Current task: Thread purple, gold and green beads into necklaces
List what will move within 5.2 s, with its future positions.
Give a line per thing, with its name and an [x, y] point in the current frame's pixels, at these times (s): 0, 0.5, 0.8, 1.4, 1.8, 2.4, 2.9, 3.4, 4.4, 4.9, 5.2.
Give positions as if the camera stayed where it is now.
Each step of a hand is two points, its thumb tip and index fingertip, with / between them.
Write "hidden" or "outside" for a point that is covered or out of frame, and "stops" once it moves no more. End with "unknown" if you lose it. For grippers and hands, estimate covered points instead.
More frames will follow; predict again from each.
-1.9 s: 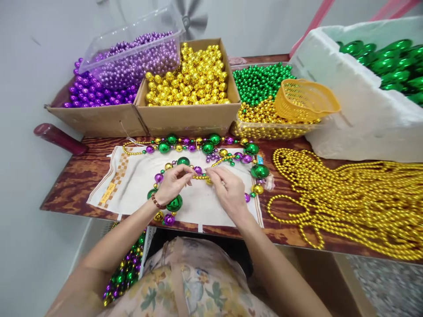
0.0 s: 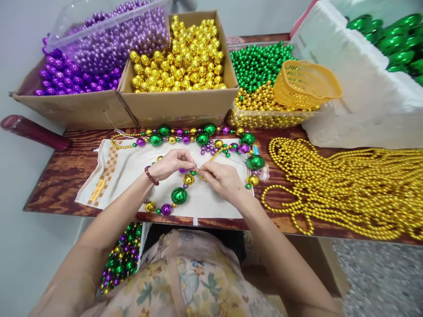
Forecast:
left hand: [196, 166]/[191, 165] [197, 166]/[193, 167] [194, 163]/[194, 165] [193, 164]/[189, 165] [198, 165]/[191, 166] [195, 167]/[191, 167] [192, 165]/[186, 166] [190, 168]/[183, 167] [187, 163]/[180, 165] [191, 169]/[187, 169] [189, 165]/[183, 164]
right hand: [200, 170]/[200, 175] [202, 161]/[200, 165] [196, 164]/[193, 166] [225, 161]/[226, 163] [207, 170]/[209, 174] [197, 145]/[194, 147] [195, 166]/[193, 171] [193, 165]/[190, 168] [207, 166]/[208, 169] [195, 154]/[194, 158] [242, 151]/[238, 155]

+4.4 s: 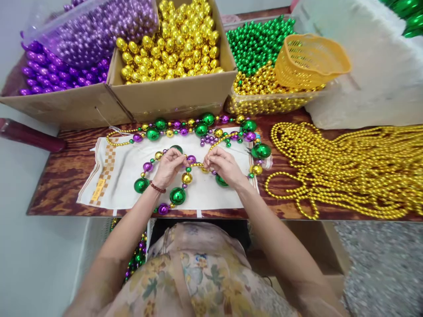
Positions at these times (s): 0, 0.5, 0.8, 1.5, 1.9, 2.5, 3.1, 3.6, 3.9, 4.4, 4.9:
purple, gold and green bead necklace: [197, 170] [195, 169] [192, 168] [189, 170] [191, 171] [191, 172] [192, 173] [192, 173] [192, 173] [191, 173] [188, 179]
pink thread snips: [266, 163] [266, 163] [263, 162] [260, 159] [265, 146] [188, 161] [187, 163] [188, 162] [189, 163] [188, 163] [271, 156]
left hand: [186, 156]/[179, 158] [191, 162]/[186, 162] [188, 158]/[183, 157] [187, 154]/[179, 154] [182, 152]/[174, 154] [181, 152]/[175, 155] [184, 151]/[177, 155] [183, 151]/[177, 154] [184, 151]/[177, 154] [183, 150]/[176, 153] [211, 166]/[202, 166]
right hand: [207, 157]/[209, 160] [194, 146]/[193, 149] [243, 139]/[239, 143] [261, 162]/[263, 161] [261, 156]/[256, 153] [191, 164]/[195, 166] [187, 166]/[196, 169] [192, 165]/[197, 167] [191, 166]/[194, 168] [189, 165]/[191, 168] [269, 155]/[271, 160]

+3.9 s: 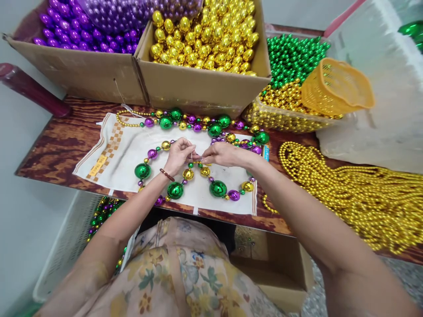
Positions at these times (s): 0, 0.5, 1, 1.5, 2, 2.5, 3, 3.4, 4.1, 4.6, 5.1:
pink thread snips: [201, 158] [200, 159] [278, 170] [275, 176] stops
blue lighter: [266, 153] [266, 153] [266, 153] [266, 153] [263, 148] [237, 159] [207, 145] [199, 129] [194, 124] [192, 123] [186, 125]
left hand: [200, 145]/[190, 146] [198, 144]/[189, 146] [228, 166]/[218, 164] [277, 277]/[288, 272] [205, 200]/[203, 186] [199, 189]/[198, 178] [186, 153]/[189, 144] [179, 143]/[181, 140] [172, 137]/[176, 135] [170, 133]/[175, 135] [170, 132]/[176, 135]
right hand: [202, 162]/[203, 165] [200, 161]/[200, 164] [277, 169]/[277, 174] [273, 173]/[273, 169] [263, 151]/[268, 147] [237, 161]/[235, 159] [204, 152]/[204, 150] [196, 128]/[195, 137] [188, 128]/[188, 123] [186, 122]/[187, 131] [179, 118]/[191, 129]

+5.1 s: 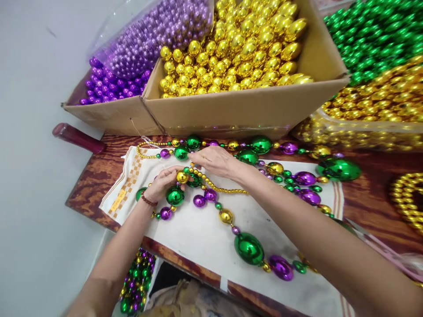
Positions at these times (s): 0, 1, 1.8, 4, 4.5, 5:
purple, gold and green bead necklace: [221, 208] [220, 209] [222, 208] [244, 112] [228, 169] [214, 192]
blue lighter: [198, 161] [197, 164] [356, 199] [341, 255] stops
left hand: [177, 172]/[188, 171] [179, 174]/[187, 172] [183, 198]/[188, 184] [145, 256]/[152, 224] [101, 250]/[102, 231] [99, 249]/[94, 229]
right hand: [188, 155]/[205, 165] [188, 160]/[197, 169] [352, 200]/[342, 195] unknown

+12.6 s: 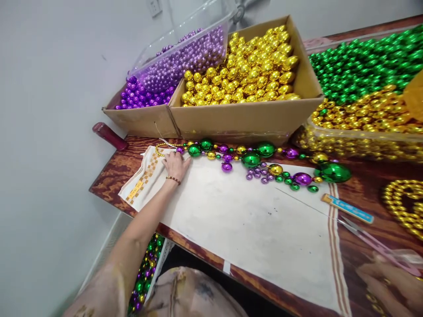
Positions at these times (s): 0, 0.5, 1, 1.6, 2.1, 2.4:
strand of small gold beads: hidden hidden [314, 263] [356, 286] [351, 283] [352, 282]
left hand: [189, 158]/[183, 161] [167, 161]/[166, 163] [183, 177]/[179, 181] [259, 228]/[255, 228] [267, 231]/[263, 235] [276, 239]/[274, 242]

